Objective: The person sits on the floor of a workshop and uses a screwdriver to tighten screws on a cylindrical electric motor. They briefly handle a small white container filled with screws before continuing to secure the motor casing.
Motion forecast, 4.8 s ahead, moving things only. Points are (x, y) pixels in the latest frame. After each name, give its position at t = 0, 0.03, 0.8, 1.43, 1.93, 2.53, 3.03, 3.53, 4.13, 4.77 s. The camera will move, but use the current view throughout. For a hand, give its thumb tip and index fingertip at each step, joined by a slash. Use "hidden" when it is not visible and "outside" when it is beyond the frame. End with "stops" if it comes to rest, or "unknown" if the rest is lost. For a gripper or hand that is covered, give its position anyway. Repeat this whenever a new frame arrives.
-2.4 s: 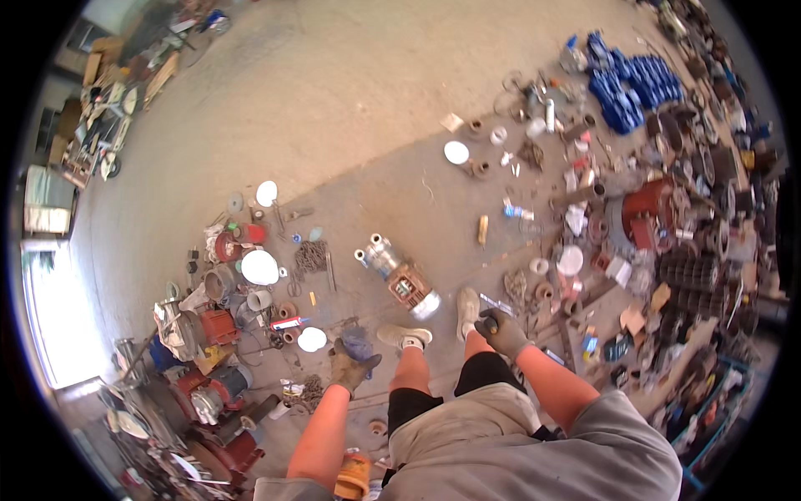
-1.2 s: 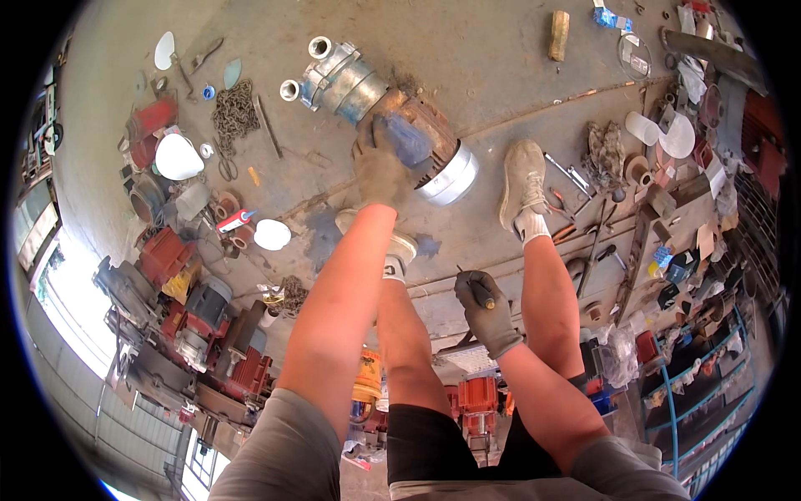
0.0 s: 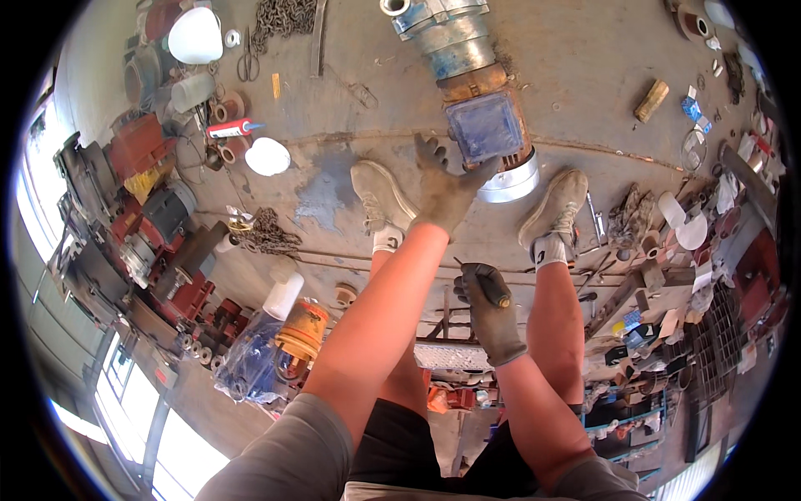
blue square terminal box cover: (484, 127) (484, 127) (489, 126) (486, 119) (500, 123) (507, 133) stops
black and yellow screwdriver: (489, 284) (490, 285) (467, 300) (579, 295) (593, 288) (601, 287) (592, 288) (666, 288) (658, 469) (631, 306)
low folding stool with woven seat: (448, 344) (448, 344) (448, 344) (448, 344) (452, 344) (457, 344) (456, 334) (459, 317) hidden hidden
left hand: (495, 168)/(423, 141) (501, 163)/(427, 138) (494, 141)/(502, 84) (485, 147)/(494, 82) (503, 147)/(504, 80) (469, 349)/(464, 323) (482, 342)/(473, 330) (481, 317)/(481, 302) (473, 288)/(473, 270) (392, 407)/(382, 381)
right hand: (465, 282)/(466, 273) (465, 282)/(467, 273) (457, 291)/(458, 285) (589, 273)/(577, 268) (590, 266)/(584, 259) (608, 269)/(589, 259) (593, 268)/(575, 260) (684, 287)/(662, 256) (663, 485)/(686, 474) (634, 299)/(640, 294)

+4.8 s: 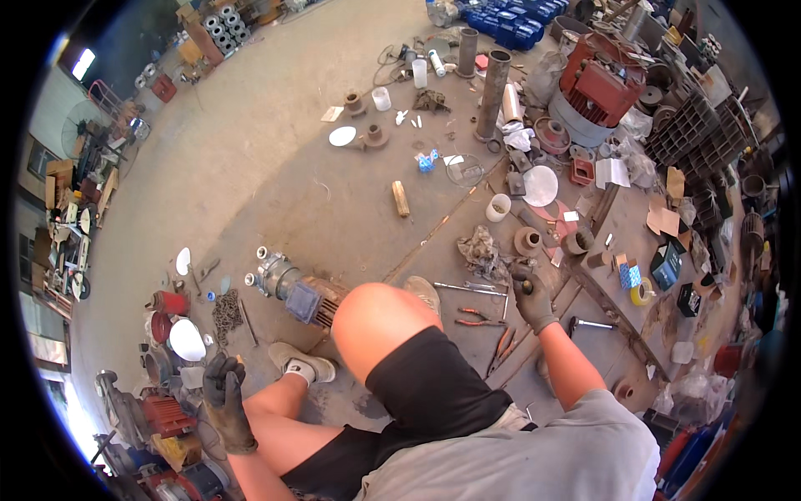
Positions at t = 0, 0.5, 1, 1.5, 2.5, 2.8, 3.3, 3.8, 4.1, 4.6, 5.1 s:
black and yellow screwdriver: (524, 284) (480, 259) (409, 220) (348, 441) (305, 387) (291, 403) (283, 413) (285, 417) (289, 410) (284, 416) (281, 404)
small white plastic screw container: (498, 207) (525, 196) (367, 203) (278, 430) (306, 440) (302, 442) (298, 452) (301, 450) (300, 444) (292, 456) (281, 445)
left hand: (227, 372)/(219, 354) (291, 347)/(269, 324) (285, 326)/(274, 307) (250, 421)/(272, 401) (295, 433)/(280, 405) (300, 436)/(273, 413) (299, 444)/(268, 419) (299, 444)/(269, 418) (290, 440)/(272, 413) (285, 449)/(265, 418) (268, 442)/(259, 410)
right hand: (514, 280)/(515, 272) (481, 248)/(488, 244) (390, 232)/(393, 222) (320, 438)/(297, 419) (337, 374)/(325, 385) (332, 377)/(308, 394) (329, 378)/(298, 401) (324, 401)/(301, 409) (330, 388)/(305, 396) (328, 401)/(304, 400) (321, 402)/(301, 401)

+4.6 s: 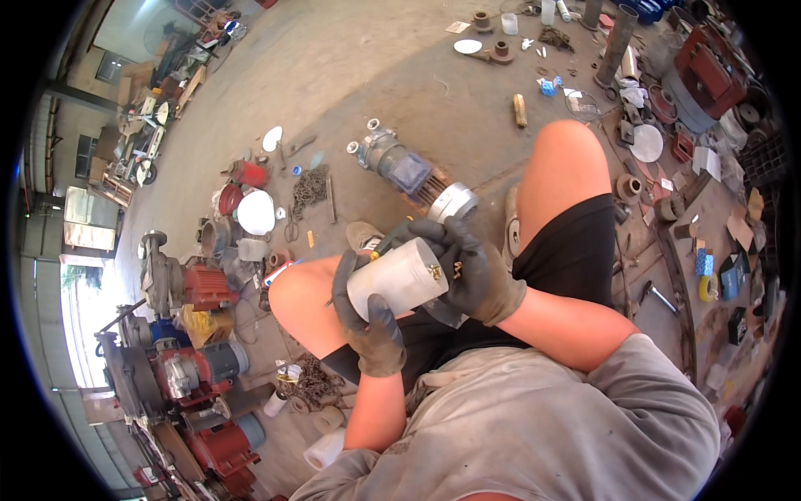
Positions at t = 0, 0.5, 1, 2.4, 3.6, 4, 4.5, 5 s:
black and yellow screwdriver: (386, 245) (385, 233) (467, 253) (482, 140) (555, 142) (497, 183) (282, 123) (339, 102)
small white plastic screw container: (397, 279) (382, 268) (277, 284) (442, 406) (371, 428) (363, 435) stops
left hand: (372, 288)/(353, 253) (347, 281)/(345, 247) (268, 281)/(283, 246) (422, 404)/(437, 406) (373, 422)/(373, 423) (314, 396)/(315, 390) (333, 144)/(325, 134) (335, 140)/(347, 120)
right hand: (451, 233)/(417, 232) (438, 236)/(410, 235) (459, 213)/(470, 249) (470, 149)/(442, 135) (536, 115)/(511, 127) (480, 121)/(480, 172) (271, 147)/(290, 151) (323, 106)/(338, 127)

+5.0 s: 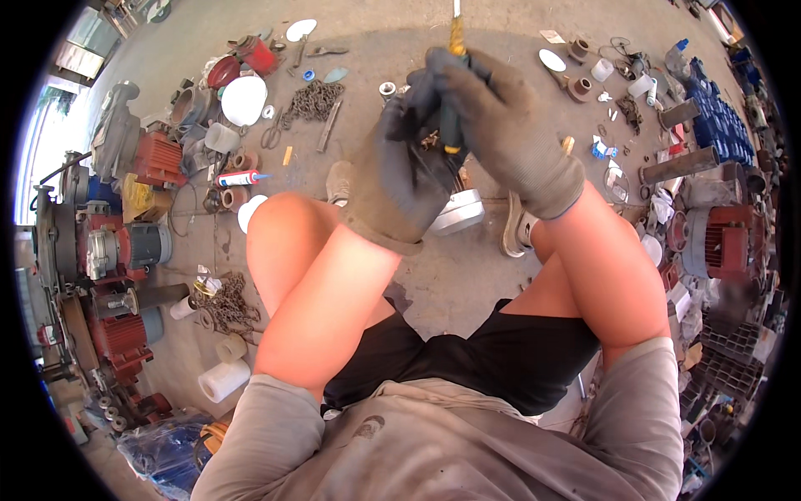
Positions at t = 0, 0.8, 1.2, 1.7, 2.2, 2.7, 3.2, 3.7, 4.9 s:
black and yellow screwdriver: (454, 69) (429, 135) (456, 112) (470, 126) (461, 128) (472, 121) (506, 135) (481, 119) (457, 109)
left hand: (400, 100)/(433, 87) (396, 125)/(439, 115) (443, 127)/(465, 122) (333, 93)/(352, 92) (339, 90)/(367, 92) (368, 75)/(390, 74) (462, 129)/(470, 125) (458, 132)/(462, 129) (469, 120)/(479, 117)
right hand: (432, 61)/(426, 97) (439, 164)/(431, 130) (464, 145)/(467, 114) (484, 147)/(473, 115) (478, 149)/(464, 119) (483, 136)/(485, 121) (515, 138)/(518, 132) (494, 121)/(491, 116) (468, 104)/(461, 101)

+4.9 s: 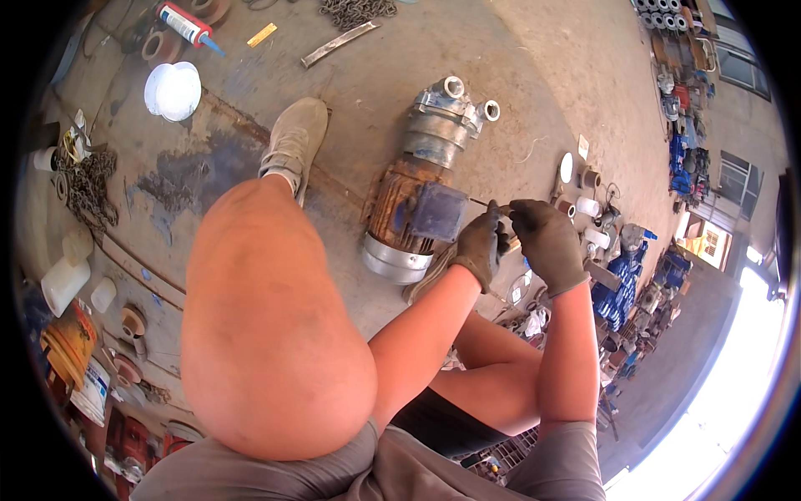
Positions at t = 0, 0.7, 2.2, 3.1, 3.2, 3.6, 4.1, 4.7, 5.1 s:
left hand: (490, 203)/(503, 212) (498, 200)/(512, 204) (500, 199)/(517, 203) (496, 199)/(504, 207) (497, 198)/(507, 204) (495, 197)/(510, 201) (495, 196)/(508, 201) stops
right hand: (522, 222)/(516, 208) (531, 212)/(532, 208) (526, 213)/(525, 218) (524, 220)/(527, 208) (521, 218)/(523, 213) (521, 223)/(516, 218) (530, 201)/(520, 221) (521, 219)/(522, 209) (515, 216)/(521, 212)

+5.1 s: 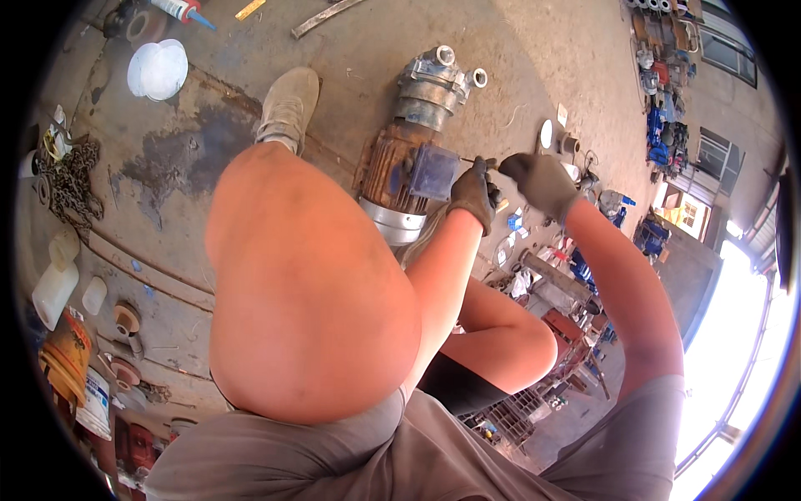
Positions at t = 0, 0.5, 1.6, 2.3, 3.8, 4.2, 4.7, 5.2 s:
black and yellow screwdriver: (498, 167) (497, 160) (505, 164) (518, 236) (466, 220) (455, 217) (448, 212) (456, 213)
left hand: (479, 159)/(492, 163) (475, 180)/(482, 176) (494, 202)/(499, 209) (453, 166)/(469, 180) (430, 187)/(433, 184) (424, 184)/(436, 184) (429, 195)/(453, 198) (435, 194)/(452, 193)
right hand: (507, 176)/(511, 174) (509, 157)/(505, 157) (521, 155)/(513, 170) (543, 244)/(532, 239) (480, 228)/(479, 221) (468, 227)/(471, 219) (463, 218)/(465, 208) (474, 222)/(475, 206)

